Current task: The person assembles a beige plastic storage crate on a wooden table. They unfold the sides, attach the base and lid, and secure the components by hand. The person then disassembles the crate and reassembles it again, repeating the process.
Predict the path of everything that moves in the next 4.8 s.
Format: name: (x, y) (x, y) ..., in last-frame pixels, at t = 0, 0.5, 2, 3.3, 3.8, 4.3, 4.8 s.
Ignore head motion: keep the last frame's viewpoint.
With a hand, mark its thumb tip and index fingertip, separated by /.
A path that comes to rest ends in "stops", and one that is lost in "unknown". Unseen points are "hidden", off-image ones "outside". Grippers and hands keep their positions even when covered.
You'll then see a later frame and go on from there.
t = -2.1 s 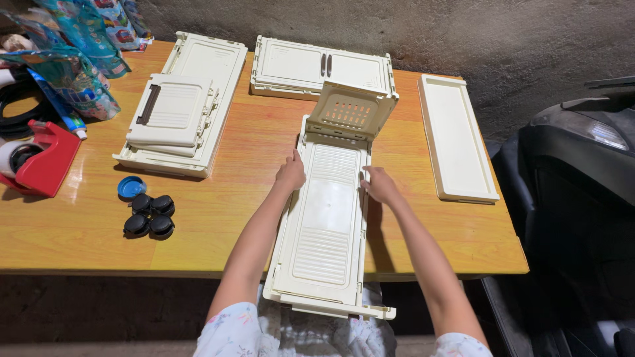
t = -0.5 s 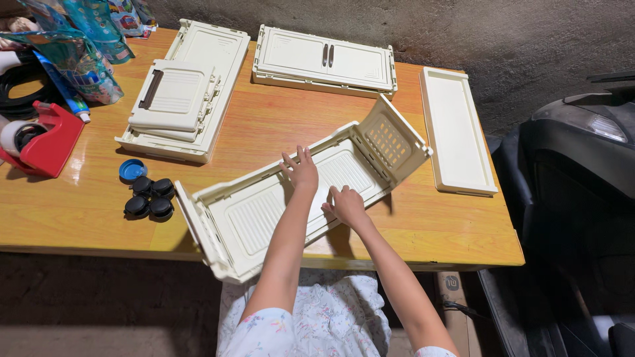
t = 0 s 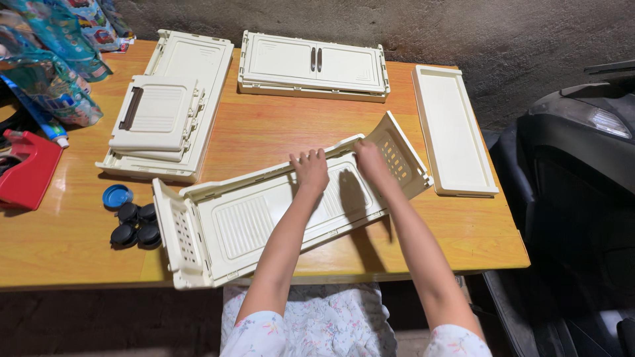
beige ribbed crate base panel: (288, 211) (287, 215) (284, 221) (292, 213) (307, 217) (319, 217) (319, 217)
beige perforated side panel with brown handle: (179, 235) (180, 250) (174, 248) (186, 234) (204, 200) (219, 203) (225, 194)
beige perforated side panel with brown handle: (399, 159) (406, 164) (411, 168) (397, 164) (424, 204) (432, 206) (432, 206)
long narrow beige crate rail with holes: (273, 171) (271, 180) (268, 183) (281, 170) (311, 174) (319, 182) (320, 176)
left hand: (319, 170)/(318, 150) (341, 154)/(348, 139) (349, 148)/(350, 147) (279, 172)/(281, 168) (299, 172)/(303, 167) (239, 129)/(233, 127) (229, 159)/(236, 158)
right hand: (356, 153)/(356, 152) (359, 134)/(360, 137) (362, 140)/(358, 137) (311, 165)/(306, 159) (335, 172)/(332, 169) (256, 178)/(254, 165) (230, 171)/(237, 162)

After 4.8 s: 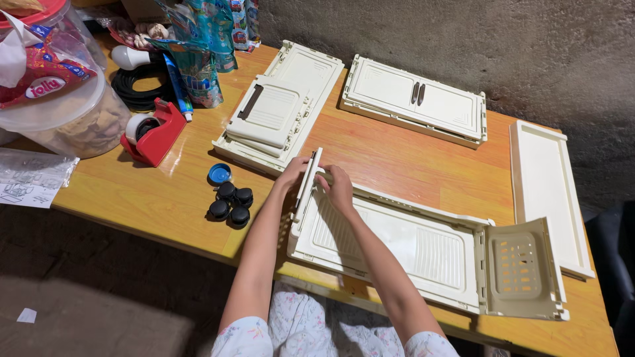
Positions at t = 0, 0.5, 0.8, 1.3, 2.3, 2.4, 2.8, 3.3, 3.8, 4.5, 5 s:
beige perforated side panel with brown handle: (306, 196) (304, 198) (303, 200) (307, 198) (304, 199) (302, 200) (317, 199) (338, 219) (329, 218) stops
left hand: (317, 166)/(323, 165) (310, 167)/(311, 168) (308, 169)/(310, 170) (310, 169)/(311, 169) (309, 166)/(314, 166) (311, 165)/(314, 165) (315, 162)/(317, 165) (310, 179)/(314, 170) (306, 183)/(307, 172) stops
right hand: (318, 177)/(326, 170) (316, 173)/(322, 169) (316, 174)/(319, 170) (319, 181)/(321, 177) (321, 203)/(318, 194) (323, 200)/(323, 193) (356, 164)/(335, 161) (369, 216)/(375, 200) (323, 186)/(330, 176) (310, 183)/(321, 174) (312, 185)/(321, 174)

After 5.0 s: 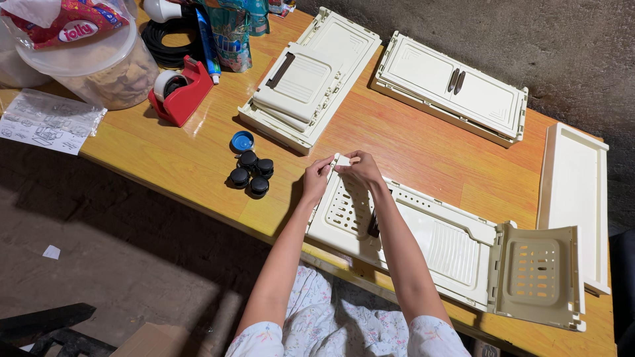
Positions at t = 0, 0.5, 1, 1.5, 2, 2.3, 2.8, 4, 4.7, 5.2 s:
beige perforated side panel with brown handle: (347, 206) (349, 207) (349, 207) (350, 208) (349, 206) (355, 211) (392, 209) (390, 148) stops
left hand: (329, 166)/(334, 156) (328, 166)/(333, 157) (329, 167)/(333, 158) (330, 167)/(333, 158) (330, 167)/(335, 158) (330, 164)/(337, 157) (385, 178)/(388, 180) (378, 174)/(365, 164) (431, 212)/(432, 210) (412, 207)/(417, 198)
right hand: (336, 169)/(346, 159) (336, 166)/(345, 159) (337, 168)/(343, 160) (337, 168)/(343, 160) (341, 166)/(343, 158) (340, 169)/(345, 159) (400, 150)/(408, 144) (413, 166)/(420, 159) (440, 201)/(446, 198) (449, 226)/(458, 215)

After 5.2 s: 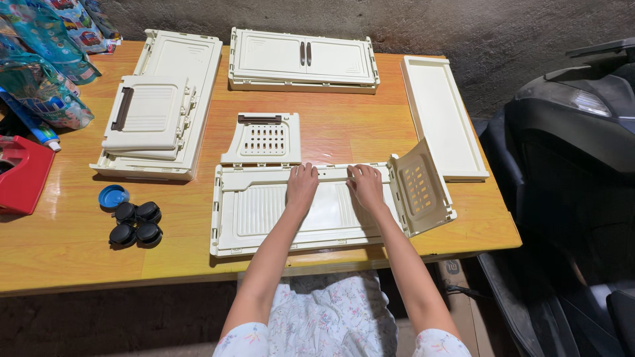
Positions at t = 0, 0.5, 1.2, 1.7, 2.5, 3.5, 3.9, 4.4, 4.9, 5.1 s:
left hand: (311, 180)/(312, 171) (308, 175)/(309, 171) (324, 183)/(319, 167) (353, 182)/(350, 174) (355, 176)/(352, 173) (322, 181)/(320, 169) (315, 176)/(316, 171) (315, 182)/(312, 170) (279, 183)/(275, 173) (282, 185)/(278, 172)
right hand: (348, 181)/(350, 169) (340, 182)/(346, 168) (369, 177)/(373, 165) (363, 187)/(373, 168) (366, 189)/(374, 171) (361, 181)/(364, 168) (334, 184)/(339, 163) (325, 184)/(327, 168) (314, 184)/(318, 163) (286, 186)/(286, 164)

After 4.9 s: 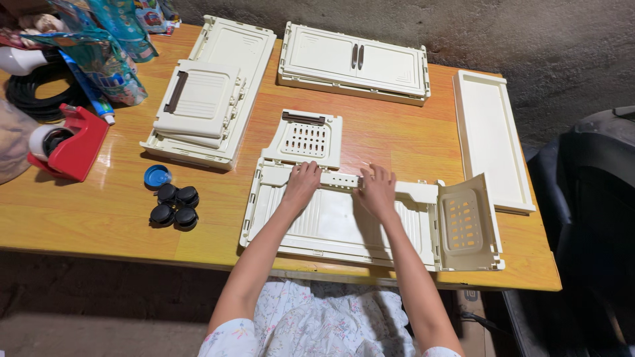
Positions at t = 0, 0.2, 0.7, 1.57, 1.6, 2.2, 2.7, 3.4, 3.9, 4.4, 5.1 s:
beige ribbed crate base panel: (342, 216) (342, 216) (342, 216) (342, 216) (342, 216) (342, 216) (336, 219) (350, 219) (379, 216) (392, 247) (414, 259)
beige perforated side panel with brown handle: (466, 224) (466, 224) (466, 224) (466, 224) (466, 224) (466, 224) (466, 224) (466, 153) (424, 94) (347, 124) (366, 168)
long narrow beige crate rail with holes: (347, 182) (352, 184) (358, 186) (356, 178) (356, 178) (363, 151) (355, 148) stops
left hand: (319, 185)/(317, 173) (322, 187)/(320, 173) (295, 188)/(290, 174) (291, 177)/(288, 159) (291, 175)/(287, 157) (332, 181)/(332, 172) (336, 182)/(339, 177) (330, 176)/(330, 172) (338, 182)/(329, 180) (315, 158)/(297, 149) (336, 184)/(329, 184)
right hand: (355, 191)/(362, 170) (326, 189)/(329, 166) (324, 187)/(323, 175) (332, 179)/(326, 164) (334, 178)/(327, 162) (346, 149)/(339, 134) (365, 174)/(364, 163) (406, 214)/(421, 210) (420, 185)/(424, 178) (403, 184)/(398, 170) (410, 201)/(407, 191)

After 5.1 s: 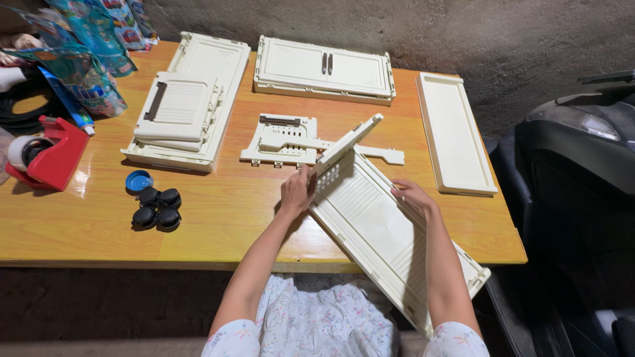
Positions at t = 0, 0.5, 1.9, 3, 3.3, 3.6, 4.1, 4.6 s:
beige perforated side panel with brown handle: (340, 159) (340, 167) (338, 188) stops
left hand: (314, 176)/(307, 177) (310, 187)/(308, 173) (322, 159)/(325, 157) (319, 162)/(320, 161) (318, 161)/(320, 160) (319, 161)/(321, 159) (315, 167)/(318, 164) (310, 174)/(314, 170)
right hand: (382, 186)/(379, 178) (383, 156)/(378, 156) (330, 162)/(343, 157) (329, 162)/(330, 157) (330, 162)/(332, 156) (330, 160)/(332, 155) (327, 160)/(337, 154) (331, 164)/(335, 152)

